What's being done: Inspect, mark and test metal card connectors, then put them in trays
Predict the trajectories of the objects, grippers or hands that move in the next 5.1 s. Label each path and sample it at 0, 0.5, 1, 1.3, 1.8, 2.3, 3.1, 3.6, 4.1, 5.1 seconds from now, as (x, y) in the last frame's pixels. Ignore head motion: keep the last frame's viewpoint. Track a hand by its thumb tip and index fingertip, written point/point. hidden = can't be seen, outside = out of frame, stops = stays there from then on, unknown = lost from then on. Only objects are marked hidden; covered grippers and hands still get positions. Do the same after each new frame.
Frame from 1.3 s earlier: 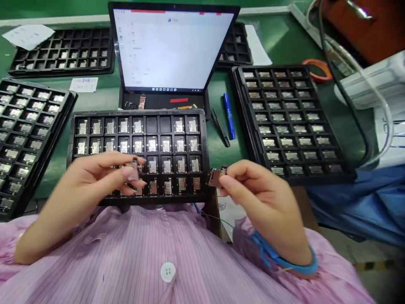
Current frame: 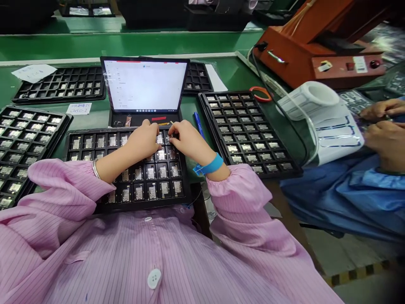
metal card connector: (159, 138) (161, 135) (153, 167) (144, 180) (134, 185) (135, 185) (138, 185) (140, 185) (141, 185) (158, 137)
metal card connector: hidden (170, 135) (166, 168) (158, 184) (149, 190) (152, 189) (155, 187) (156, 188) (157, 188) (172, 135)
left hand: (161, 147)/(158, 134) (160, 139)/(163, 132) (159, 167)/(159, 164) (154, 182)/(155, 175) (147, 189)/(150, 178) (140, 184)/(149, 173) (140, 186)/(150, 176) (141, 185)/(152, 177) (143, 185)/(153, 177) (160, 136)/(159, 136)
right hand: (174, 138)/(170, 136) (175, 139)/(172, 129) (167, 168)/(178, 173) (155, 182)/(172, 189) (152, 189)/(161, 199) (156, 186)/(163, 196) (159, 184)/(167, 195) (159, 185)/(168, 195) (160, 185)/(170, 196) (175, 133)/(180, 138)

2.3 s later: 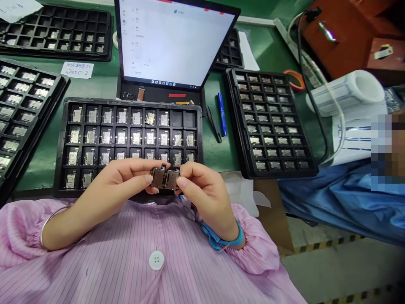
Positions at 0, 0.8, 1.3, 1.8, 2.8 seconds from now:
metal card connector: (158, 177) (160, 176) (162, 177) (165, 178) (177, 118)
metal card connector: (171, 180) (174, 178) (175, 179) (178, 179) (191, 117)
left hand: (159, 174)/(170, 162) (157, 175)/(169, 165) (159, 175)/(171, 166) (161, 175)/(174, 166) (177, 117)/(175, 117)
right hand: (177, 178)/(185, 189) (180, 175)/(189, 188) (180, 176)/(189, 189) (181, 176)/(192, 190) (194, 115)/(200, 121)

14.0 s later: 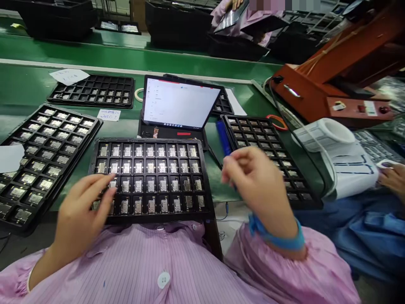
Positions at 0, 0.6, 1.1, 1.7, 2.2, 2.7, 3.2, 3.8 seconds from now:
blue marker pen: (227, 150) (162, 203) (182, 243) (166, 229) (157, 224) (169, 220) (189, 216) (184, 221)
blue marker cap: (221, 131) (145, 212) (145, 234) (136, 236) (132, 236) (149, 229) (168, 224) (156, 230)
left hand: (112, 189)/(114, 174) (149, 221)/(149, 207) (137, 231)/(146, 217) (115, 252)/(129, 227) (130, 243)/(125, 236) (144, 234)/(132, 244) (167, 231)/(153, 228) (155, 236)/(142, 237)
right hand: (220, 161)/(223, 163) (167, 206)/(160, 197) (160, 236)/(156, 239) (160, 216)/(156, 225) (153, 213)/(149, 223) (169, 206)/(162, 218) (183, 200)/(180, 215) (175, 208)/(172, 222)

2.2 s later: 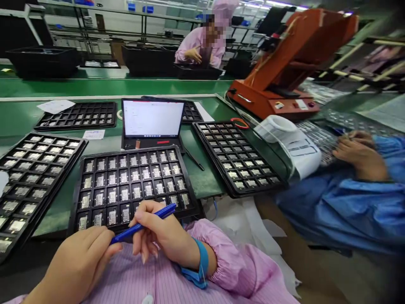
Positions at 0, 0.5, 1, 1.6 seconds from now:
blue marker pen: (142, 225) (155, 220) (171, 211) (165, 215)
blue marker cap: (118, 238) (135, 230) (152, 221) (141, 229)
left hand: (116, 244)/(112, 242) (131, 235)/(121, 249) (150, 227)/(139, 229) (140, 233)/(129, 240)
right hand: (136, 211)/(134, 223) (152, 205)/(147, 218) (164, 196)/(163, 212) (155, 203)/(156, 219)

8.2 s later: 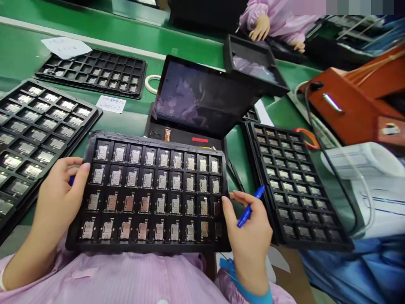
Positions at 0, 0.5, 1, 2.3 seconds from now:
black compartment tray of connectors: (155, 192) (167, 194) (158, 193) (153, 192)
blue marker pen: (251, 207) (214, 228) (127, 278) (159, 172)
blue marker cap: (72, 180) (87, 179) (86, 180) (90, 184)
left hand: (90, 164)/(85, 163) (103, 165)/(101, 163) (103, 169)/(100, 166) (105, 173)/(100, 167)

